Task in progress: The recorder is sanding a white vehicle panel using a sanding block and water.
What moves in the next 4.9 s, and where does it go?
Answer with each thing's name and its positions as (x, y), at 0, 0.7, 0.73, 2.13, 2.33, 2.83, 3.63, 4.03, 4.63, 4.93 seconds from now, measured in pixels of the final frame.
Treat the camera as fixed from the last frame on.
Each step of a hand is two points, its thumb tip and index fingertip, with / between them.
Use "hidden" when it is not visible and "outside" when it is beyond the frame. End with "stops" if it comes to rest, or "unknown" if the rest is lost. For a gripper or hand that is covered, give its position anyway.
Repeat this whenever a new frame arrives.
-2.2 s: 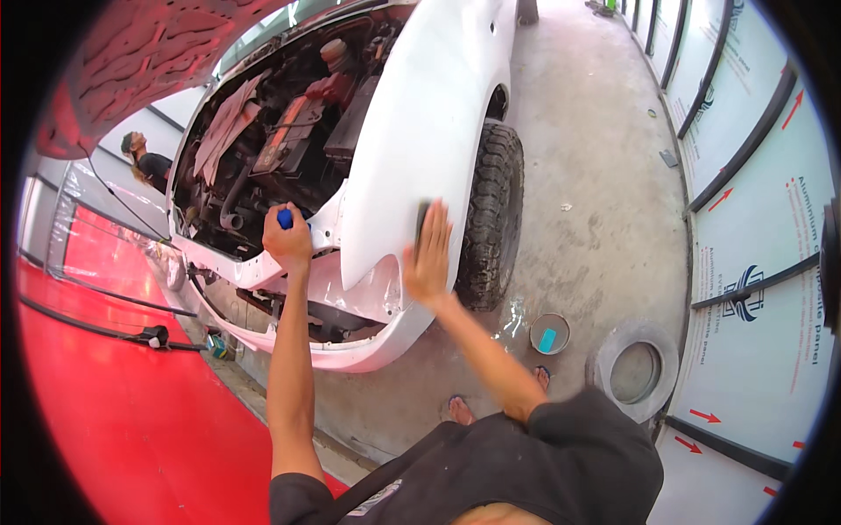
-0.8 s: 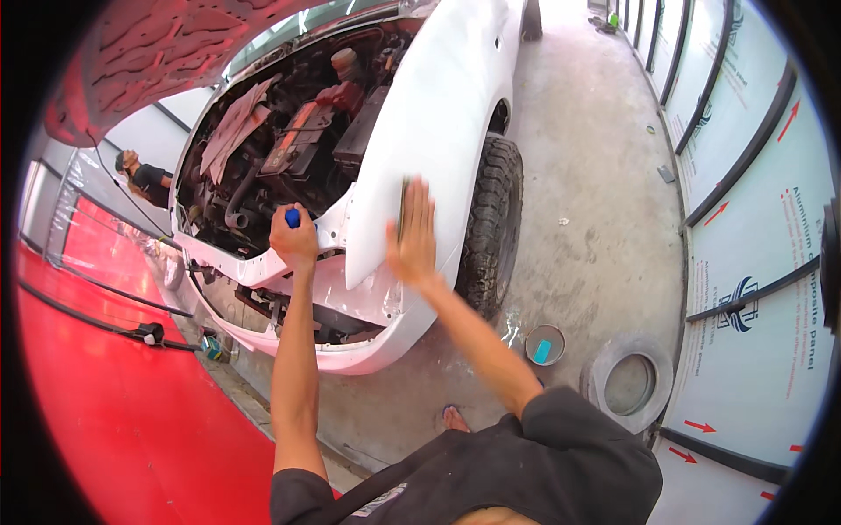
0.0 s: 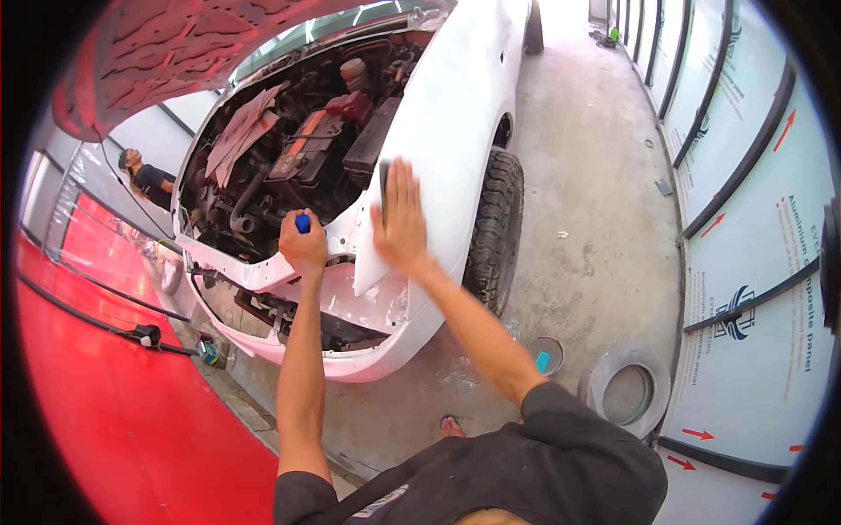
dark grey sanding block: (386, 184) (377, 158) (395, 141) (413, 118) (394, 162) (418, 115) (425, 142) (440, 178) (441, 217) (442, 237)
blue cloth: (302, 223) (306, 221) (313, 216) (319, 212) (311, 220) (317, 213) (314, 216) (309, 220) (306, 220) (301, 223)
right hand: (378, 193)/(401, 154) (380, 173)/(390, 135) (388, 157)/(396, 120) (406, 134)/(412, 100) (387, 176)/(390, 139) (408, 132)/(417, 99) (410, 163)/(429, 128) (426, 191)/(448, 157) unknown

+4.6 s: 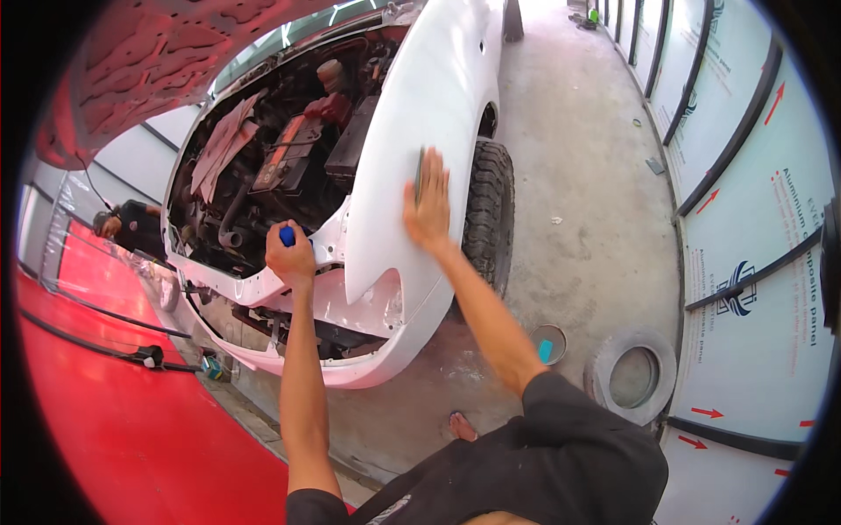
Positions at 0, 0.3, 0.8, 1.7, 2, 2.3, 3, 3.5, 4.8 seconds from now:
dark grey sanding block: (422, 218) (425, 238) (453, 176) (423, 281) (433, 254) (450, 220) (457, 195) (450, 240) (459, 207)
blue cloth: (286, 235) (282, 238) (279, 235) (279, 239) (278, 239) (278, 237) (273, 241) (270, 245) (273, 238)
left hand: (291, 220)/(287, 223) (288, 225)/(283, 227) (284, 222)/(280, 224) (285, 223)/(279, 225) (284, 224)/(278, 227) (284, 222)/(279, 224) (279, 226)/(276, 231) (276, 229)/(271, 233) (280, 223)/(275, 226)

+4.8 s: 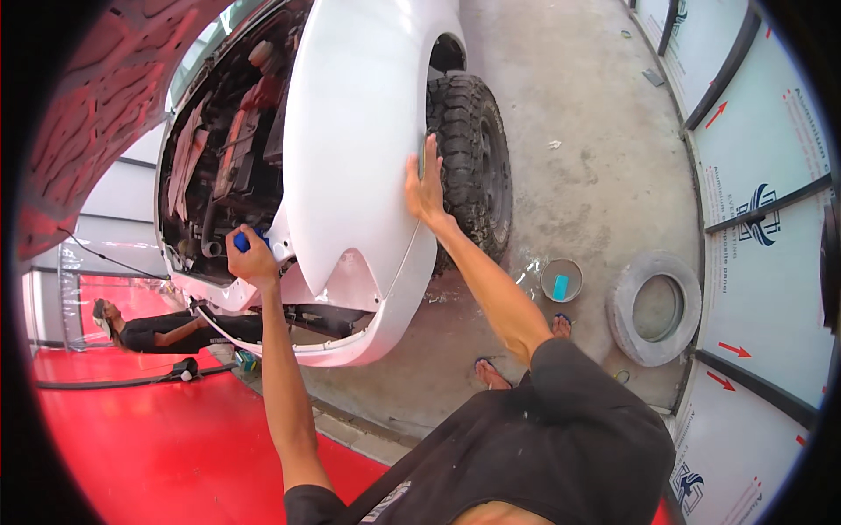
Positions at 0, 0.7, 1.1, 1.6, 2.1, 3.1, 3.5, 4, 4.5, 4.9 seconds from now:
dark grey sanding block: (424, 156) (378, 222) (338, 213) (317, 121) (341, 167) (420, 135) (415, 147) (408, 215) (391, 258) (377, 267)
blue cloth: (242, 241) (245, 241) (249, 237) (255, 228) (252, 233) (258, 224) (251, 229) stops
left hand: (244, 225)/(241, 229) (245, 225)/(242, 229) (249, 223)/(246, 227) (254, 216)/(252, 219) (251, 220)/(249, 224) (257, 209)/(254, 212) (252, 214)/(248, 218) stops
right hand: (408, 165)/(431, 142) (363, 237)/(390, 195) (330, 229)/(344, 183) (306, 139)/(315, 89) (335, 195)/(339, 147) (408, 142)/(430, 113) (398, 155)/(427, 128) (390, 217)/(426, 192) (378, 254)/(410, 223) (365, 275)/(386, 235)

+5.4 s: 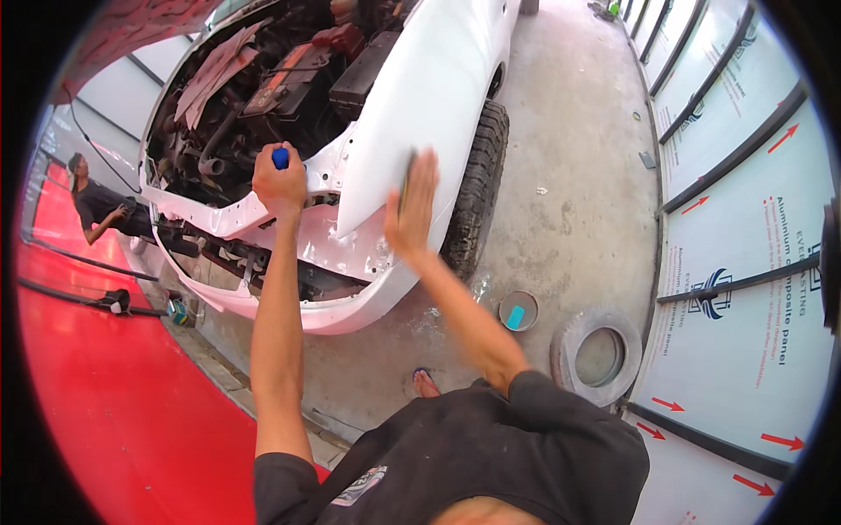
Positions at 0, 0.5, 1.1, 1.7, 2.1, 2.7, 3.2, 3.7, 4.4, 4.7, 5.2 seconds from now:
dark grey sanding block: (409, 180) (385, 117) (349, 165) (421, 102) (544, 224) (541, 427) (548, 404) (554, 381) (509, 369) (515, 323) (345, 158)
blue cloth: (280, 157) (281, 157) (277, 160) (282, 156) (339, 231) (495, 325) (491, 316) (509, 302) (479, 318) (501, 272) (354, 116)
left hand: (287, 143)/(281, 144) (287, 143)/(281, 146) (285, 145)/(279, 148) (288, 142)/(281, 145) (306, 200)/(332, 199) (502, 333)/(498, 318) (497, 321)/(490, 311) (517, 295)/(512, 294) (476, 305)/(485, 304) (483, 254)/(505, 245) (358, 79)/(343, 89)
right hand: (392, 188)/(421, 154) (375, 135)/(402, 92) (344, 165)/(375, 121) (408, 118)/(437, 83) (559, 220)/(531, 201) (542, 427)/(536, 424) (469, 494)/(463, 492) (553, 384)/(551, 381) (511, 368)/(506, 366) (516, 317)/(515, 310) (337, 157)/(360, 119)

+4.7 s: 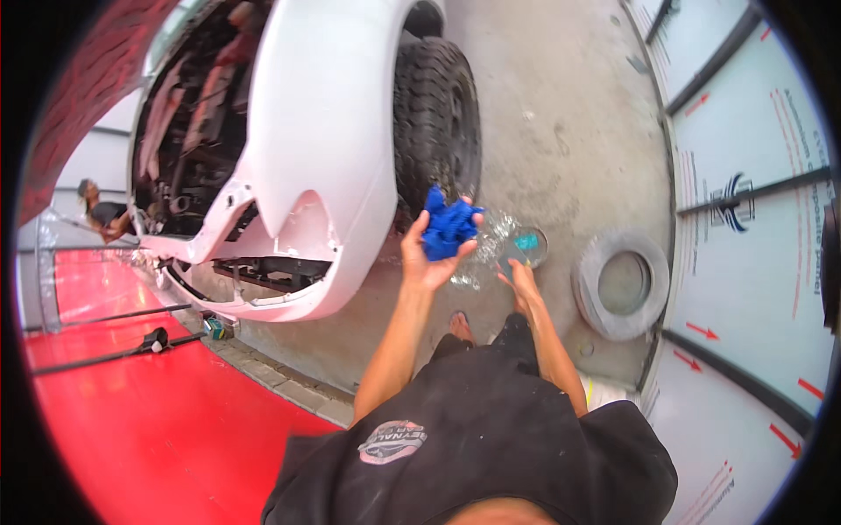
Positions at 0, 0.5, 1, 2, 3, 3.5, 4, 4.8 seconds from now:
dark grey sanding block: (509, 265) (267, 169) (275, 69) (287, 56) (322, 144) (341, 95) (340, 201) (340, 202)
blue cloth: (448, 224) (259, 131) (237, 169) (237, 167) (228, 183) (228, 179) stops
left hand: (422, 211)/(446, 195) (245, 101)/(243, 111) (235, 158)/(231, 163) (237, 157)/(233, 159) (229, 170)/(224, 173) (230, 166)/(226, 168) stops
right hand: (506, 260)/(507, 252) (261, 171)/(266, 130) (271, 97)/(285, 56) (278, 77)/(290, 34) (312, 155)/(330, 111) (327, 134)/(350, 94) (328, 192)/(359, 158) (316, 206)/(364, 173)

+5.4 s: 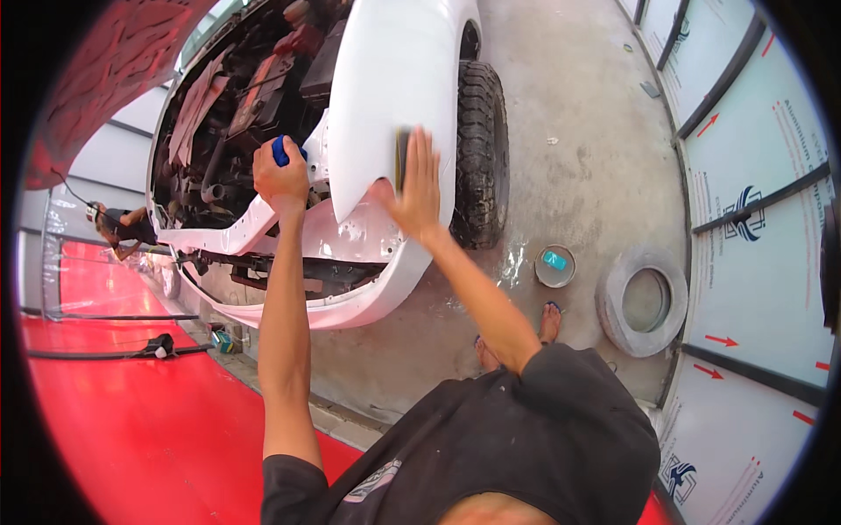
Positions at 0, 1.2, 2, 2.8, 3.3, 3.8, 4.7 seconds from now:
dark grey sanding block: (402, 157) (407, 223) (366, 165) (376, 130) (362, 108) (349, 155) (330, 193)
blue cloth: (281, 151) (284, 151) (309, 138) (321, 128) (312, 133) (291, 151) (292, 150)
left hand: (288, 137)/(280, 138) (290, 137)/(282, 139) (313, 129)/(304, 134) (319, 126)/(310, 130) (312, 125)/(305, 126) (297, 139)/(290, 140) (297, 140)/(289, 142)
right hand: (374, 193)/(423, 144) (391, 222)/(407, 182) (349, 178)/(381, 135) (351, 163)/(379, 122) (348, 135)/(363, 88) (345, 150)/(358, 101) (332, 203)/(334, 152)

